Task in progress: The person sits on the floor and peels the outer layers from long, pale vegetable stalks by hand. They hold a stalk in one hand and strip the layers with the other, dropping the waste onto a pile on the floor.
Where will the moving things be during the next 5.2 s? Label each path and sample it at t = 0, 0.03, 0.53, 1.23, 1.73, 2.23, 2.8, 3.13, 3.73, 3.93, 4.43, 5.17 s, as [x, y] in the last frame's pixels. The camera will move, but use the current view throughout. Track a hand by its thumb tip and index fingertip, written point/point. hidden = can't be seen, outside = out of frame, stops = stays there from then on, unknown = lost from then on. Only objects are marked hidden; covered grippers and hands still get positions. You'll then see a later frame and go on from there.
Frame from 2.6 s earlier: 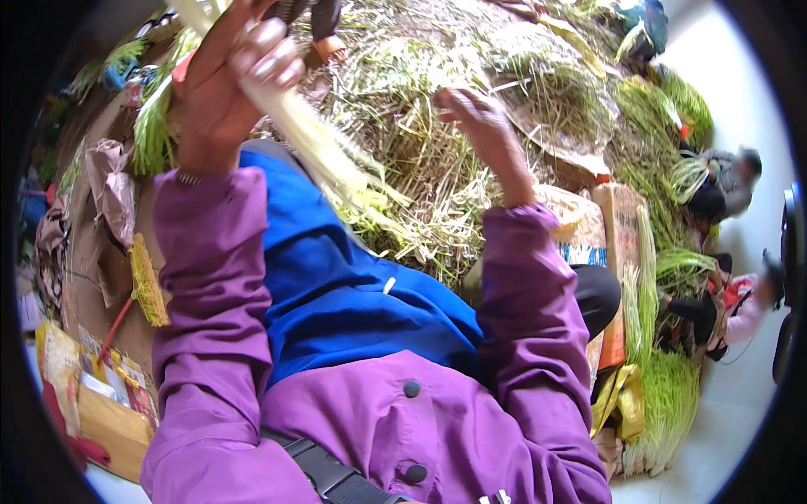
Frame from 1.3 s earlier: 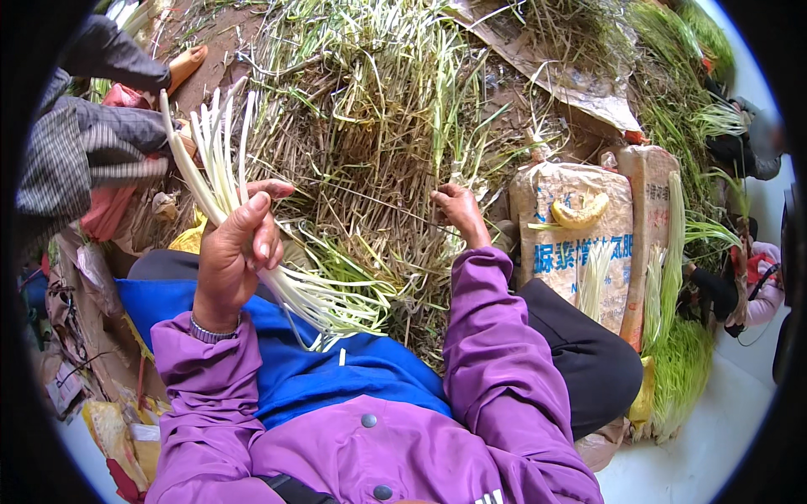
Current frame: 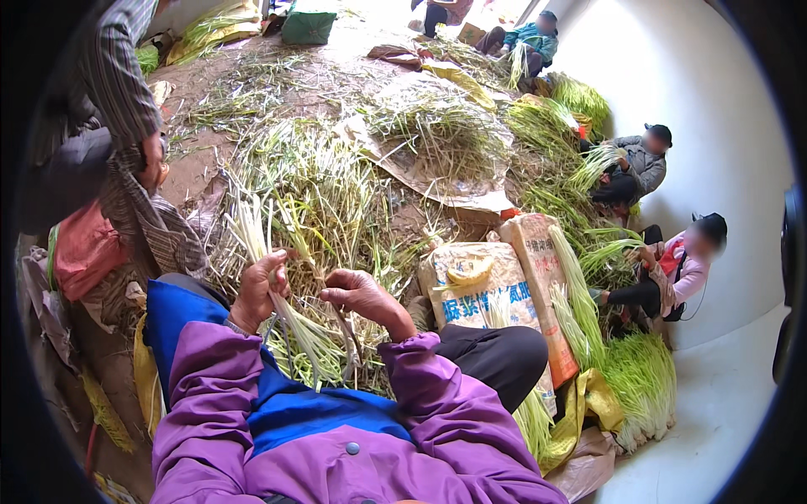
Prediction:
bunch of peeled pale stalks: [277, 296] [277, 296] [281, 299] [292, 297] [290, 298] [282, 288] [229, 279] [242, 279] [280, 295] [275, 296] [274, 294] [270, 288]
long pale vegetable stalk: [320, 280] [320, 279] [318, 285] [316, 276] [315, 270] [309, 263] [291, 239] [291, 253] [317, 261] [344, 241] [310, 270] [320, 274]
left hand: [279, 251]/[292, 252] [279, 250]/[292, 252] [290, 253]/[290, 262] [310, 268]/[309, 268] [309, 266]/[308, 266] [285, 250]/[283, 253] [191, 222]/[193, 235] [225, 224]/[228, 229] [288, 253]/[296, 261] [281, 250]/[289, 257] [282, 245]/[287, 252] [270, 242]/[279, 244]
right hand: [321, 292]/[322, 291] [321, 294]/[322, 293] [320, 300]/[322, 298] [319, 277]/[318, 281] [324, 265]/[321, 264] [353, 249]/[343, 253] [454, 266]/[449, 268] [394, 287]/[397, 289] [323, 262]/[315, 270] [345, 250]/[340, 255] [322, 280]/[325, 276] [363, 248]/[355, 252]

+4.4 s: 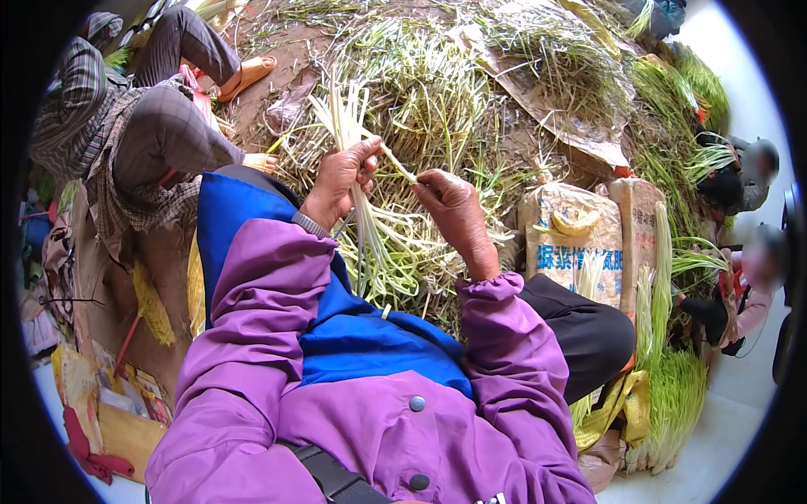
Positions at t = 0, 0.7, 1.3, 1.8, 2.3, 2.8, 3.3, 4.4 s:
bunch of peeled pale stalks: [357, 195] [352, 188] [301, 182] [297, 180] [344, 213] [366, 205] [382, 203] [352, 187]
long pale vegetable stalk: [406, 174] [417, 181] [422, 148] [367, 138] [455, 159] [386, 204] hidden hidden
left hand: [376, 140]/[381, 149] [362, 134]/[373, 138] [266, 122]/[276, 121] [266, 120]/[276, 119] [359, 160]/[373, 172] [399, 172]/[403, 171] [404, 172]/[418, 188] [378, 151]/[384, 155]
right hand: [418, 189]/[422, 185] [473, 161]/[462, 164] [588, 182]/[583, 186] [488, 204]/[494, 206] [463, 149]/[447, 149] [379, 239]/[388, 236] [422, 163]/[424, 166] [466, 160]/[462, 159]

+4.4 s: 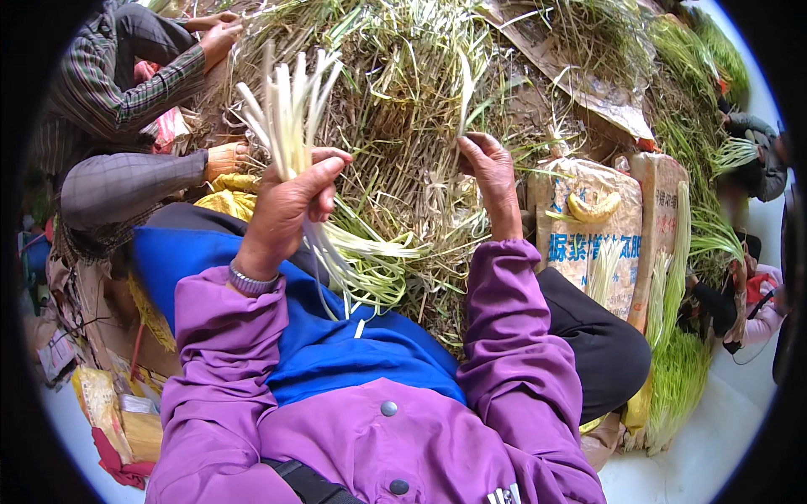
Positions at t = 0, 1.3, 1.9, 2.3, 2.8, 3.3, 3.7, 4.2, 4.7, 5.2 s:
bunch of peeled pale stalks: [306, 214] [239, 192] [273, 212] [252, 198] [260, 195] [295, 208] [278, 206] [329, 235] [323, 233] [330, 234]
long pale vegetable stalk: [462, 129] [297, 136] [331, 176] [366, 151] [349, 172] [410, 162] [435, 165] [399, 172] [382, 163] [376, 172]
left hand: [333, 161]/[345, 159] [196, 128]/[202, 133] [268, 143]/[274, 151] [222, 135]/[234, 138] [230, 134]/[242, 135] [286, 146]/[295, 151] [278, 145]/[283, 134] [366, 197]/[375, 194] [352, 191]/[365, 190] [366, 199]/[374, 195]
right hand: [463, 141]/[458, 138] [541, 186]/[542, 190] [344, 200]/[349, 183] [452, 168]/[449, 167] [393, 192]/[379, 193] [393, 163]/[380, 156] [450, 155]/[441, 162] [424, 166]/[410, 179] [527, 143]/[512, 141] [386, 172]/[384, 177]

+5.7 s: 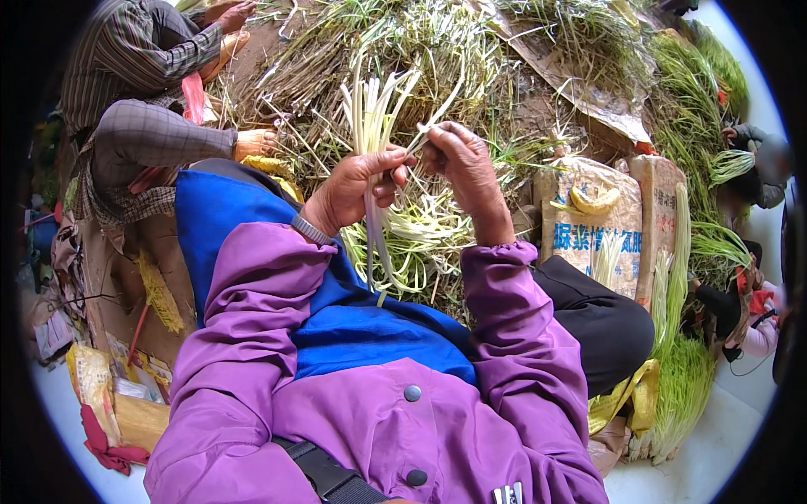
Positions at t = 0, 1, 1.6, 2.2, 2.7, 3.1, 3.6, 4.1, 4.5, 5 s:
bunch of peeled pale stalks: [371, 189] [353, 180] [333, 174] [283, 150] [325, 138] [309, 136] [311, 144] [309, 147] [315, 147] [323, 168]
long pale vegetable stalk: [422, 134] [384, 141] [368, 180] hidden hidden hidden hidden hidden hidden hidden
clump of unpeeled brownish stalks: hidden hidden hidden [451, 114] [441, 117] [460, 54] [427, 86] [416, 69] hidden hidden
left hand: [397, 152]/[411, 161] [372, 138]/[391, 137] [341, 118]/[369, 118] [274, 114]/[306, 110] [334, 121]/[364, 121] [324, 125]/[355, 124] [328, 128]/[356, 128] [324, 128]/[357, 130] [325, 129]/[351, 133] [338, 135]/[360, 134]
right hand: [439, 127]/[428, 137] [392, 191]/[388, 185] [389, 225]/[388, 220] [456, 153]/[461, 154] [438, 142]/[459, 149] [468, 74]/[473, 69] [434, 129]/[436, 124] [487, 139]/[498, 131] [433, 128]/[444, 129] [429, 132]/[434, 128]

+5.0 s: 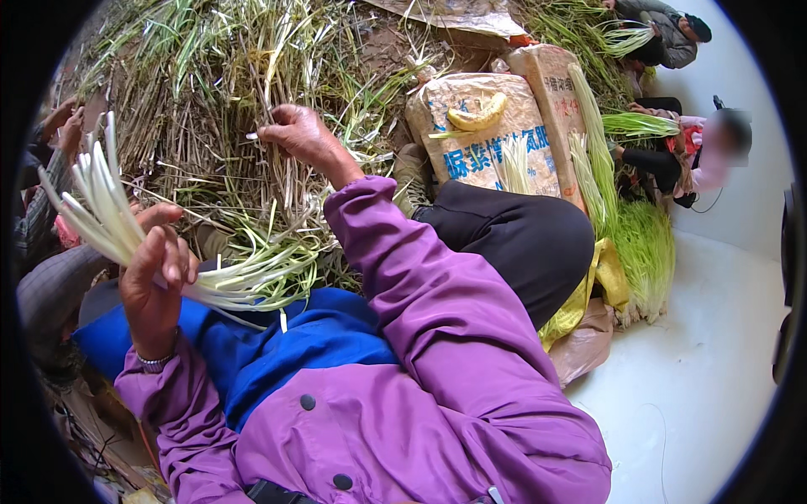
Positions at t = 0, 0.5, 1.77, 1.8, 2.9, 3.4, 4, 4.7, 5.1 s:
bunch of peeled pale stalks: [158, 267] [181, 253] [216, 231] [218, 230] [192, 235] [211, 247] [200, 235] [180, 238] [161, 246]
long pale vegetable stalk: [269, 126] [255, 165] [240, 188] [241, 188] [233, 218] [231, 235] [231, 234] [235, 207] [194, 232]
left hand: [150, 226]/[173, 203] [185, 197]/[195, 189] [239, 192]/[242, 193] [242, 193]/[246, 194] [168, 184]/[177, 189] [200, 192]/[220, 194] [171, 183]/[183, 184] [144, 190]/[151, 194] [128, 191]/[140, 192]
right hand: [260, 133]/[267, 124] [259, 192]/[268, 180] [233, 170]/[232, 171] [232, 175]/[231, 174] [258, 207]/[247, 199] [250, 254]/[246, 247] [291, 284]/[294, 269] [349, 268]/[351, 261] [349, 234]/[352, 229]

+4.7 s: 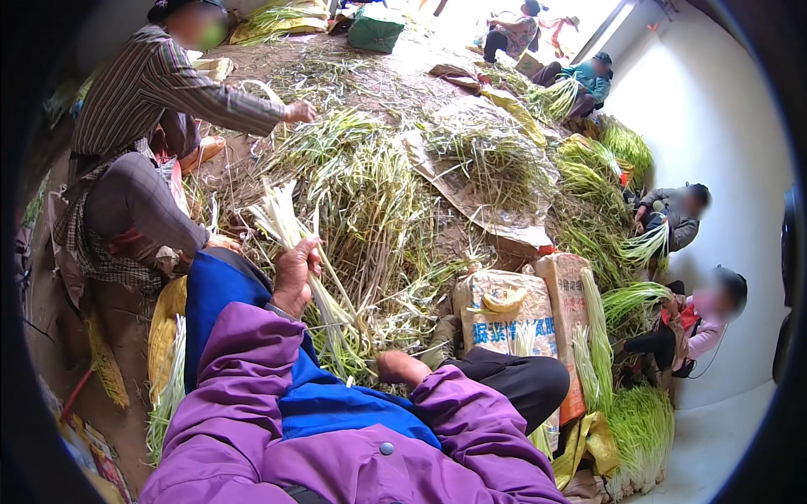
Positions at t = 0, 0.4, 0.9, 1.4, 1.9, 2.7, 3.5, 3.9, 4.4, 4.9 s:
bunch of peeled pale stalks: [311, 277] [304, 270] [321, 276] [323, 280] [327, 285] [335, 293] [321, 288] [294, 271] [267, 266] [284, 271]
long pale vegetable stalk: [340, 290] [332, 278] [350, 278] [363, 284] [365, 275] [363, 284] [361, 277] [363, 251] [338, 234] [339, 255]
left hand: [311, 234]/[311, 241] [310, 226]/[314, 233] [332, 240]/[336, 244] [337, 248]/[340, 249] [350, 255]/[352, 263] [362, 275]/[364, 282] [333, 249]/[343, 255] [297, 229]/[305, 233] [257, 214]/[262, 220] [284, 228]/[289, 233]
right hand: [384, 378]/[386, 376] [394, 355]/[396, 354] [358, 294]/[354, 290] [371, 285]/[361, 289] [370, 293]/[374, 290] [375, 264]/[362, 265] [405, 260]/[397, 258] [462, 262]/[456, 262] [513, 273]/[507, 273] [382, 268]/[360, 276]

